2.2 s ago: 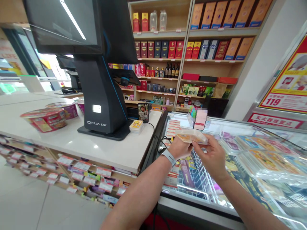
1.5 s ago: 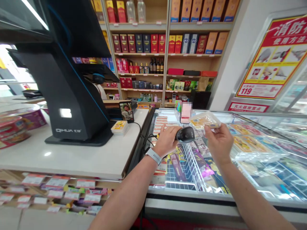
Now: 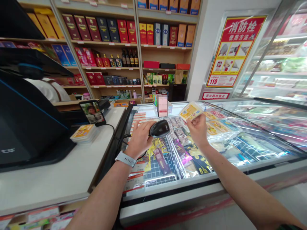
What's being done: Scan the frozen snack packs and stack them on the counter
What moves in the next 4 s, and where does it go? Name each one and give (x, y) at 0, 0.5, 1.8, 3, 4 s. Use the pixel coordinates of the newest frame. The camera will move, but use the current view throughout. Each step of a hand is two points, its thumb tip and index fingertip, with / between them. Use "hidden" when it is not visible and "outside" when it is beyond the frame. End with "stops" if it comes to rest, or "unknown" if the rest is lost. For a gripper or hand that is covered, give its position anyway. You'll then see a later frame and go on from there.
yellow snack pack: (191, 112) (183, 113) (180, 115) stops
right hand: (186, 120)/(193, 116) (186, 120)/(188, 116) stops

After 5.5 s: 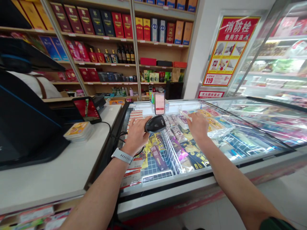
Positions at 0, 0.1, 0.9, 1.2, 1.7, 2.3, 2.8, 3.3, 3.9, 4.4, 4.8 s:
black barcode scanner: (155, 124) (156, 124) (156, 124) (155, 123) (156, 123) (156, 125) (157, 128) (159, 127) (159, 129) stops
left hand: (148, 130)/(153, 119) (148, 130)/(153, 119) (148, 130)/(152, 118) (148, 130)/(152, 118) (147, 131)/(152, 119) (147, 133)/(153, 120) (149, 134)/(154, 121) (152, 133)/(155, 123) stops
right hand: (189, 119)/(189, 117) (189, 120)/(188, 119) (185, 123)/(183, 123) (186, 123)/(184, 123) (182, 122)/(181, 122) (176, 121)/(175, 122) (159, 112)/(158, 112) (99, 126)/(102, 122) (71, 145)/(74, 126) (79, 138)/(79, 133) (71, 128)/(77, 127)

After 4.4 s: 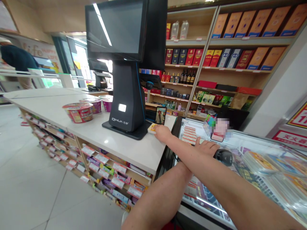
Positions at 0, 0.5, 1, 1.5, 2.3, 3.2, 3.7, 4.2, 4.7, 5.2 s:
black barcode scanner: (224, 156) (223, 157) (223, 158) (223, 156) (224, 152) (223, 150) (223, 149) stops
yellow snack pack: (153, 128) (156, 123) (167, 127) (199, 140) (257, 147) (254, 147) (246, 146) stops
left hand: (216, 155)/(220, 149) (217, 155)/(219, 149) (216, 156)/(218, 149) (211, 154)/(215, 150) (211, 153)/(221, 145) (211, 152)/(220, 144) (212, 150)/(219, 141) stops
right hand: (156, 133)/(156, 129) (159, 126)/(160, 126) (173, 128)/(172, 130) (207, 147)/(206, 142) (276, 150)/(263, 142) (265, 154)/(264, 154) (257, 155)/(256, 153) (259, 154)/(256, 153) (262, 155)/(258, 152) (263, 155)/(259, 152)

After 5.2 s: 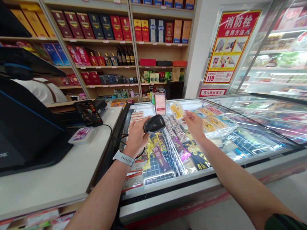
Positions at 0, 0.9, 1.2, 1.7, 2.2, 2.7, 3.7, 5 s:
yellow snack pack: (177, 111) (177, 111) (178, 111) (178, 111) (184, 108) (187, 116) (187, 115) (185, 118)
right hand: (183, 115)/(183, 113) (184, 114)/(184, 113) (183, 115)/(183, 113) (183, 115)/(183, 114) (189, 113)/(189, 110) (190, 119)/(189, 118) (187, 121)/(187, 117) (178, 119)/(177, 121)

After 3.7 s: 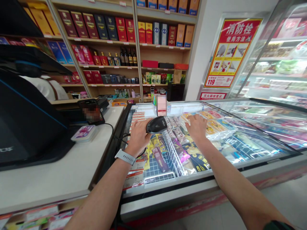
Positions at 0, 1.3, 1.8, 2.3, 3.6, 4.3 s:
black barcode scanner: (157, 125) (158, 126) (158, 128) (160, 128) (160, 131) (161, 131)
purple snack pack: (83, 132) (83, 132) (83, 132) (83, 132) (78, 137) (83, 143)
left hand: (150, 130)/(153, 120) (150, 133)/(155, 122) (150, 135)/(156, 124) (152, 132)/(155, 124) (155, 134)/(157, 126) (155, 133)/(158, 125)
right hand: (188, 123)/(188, 119) (179, 121)/(178, 122) (158, 119)/(157, 119) (104, 133)/(106, 127) (83, 139)/(84, 141) (84, 144)/(83, 137)

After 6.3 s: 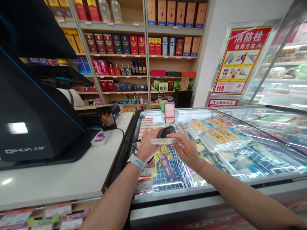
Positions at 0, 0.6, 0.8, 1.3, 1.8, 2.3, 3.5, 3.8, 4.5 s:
purple snack pack: (164, 141) (183, 125) (182, 122) (176, 129) (176, 124) (174, 124) (185, 118) stops
right hand: (174, 143)/(170, 137) (188, 132)/(188, 123) (187, 131)/(189, 123) (184, 133)/(185, 127) (185, 132)/(187, 127) (184, 132)/(185, 129) (191, 124)/(194, 124) stops

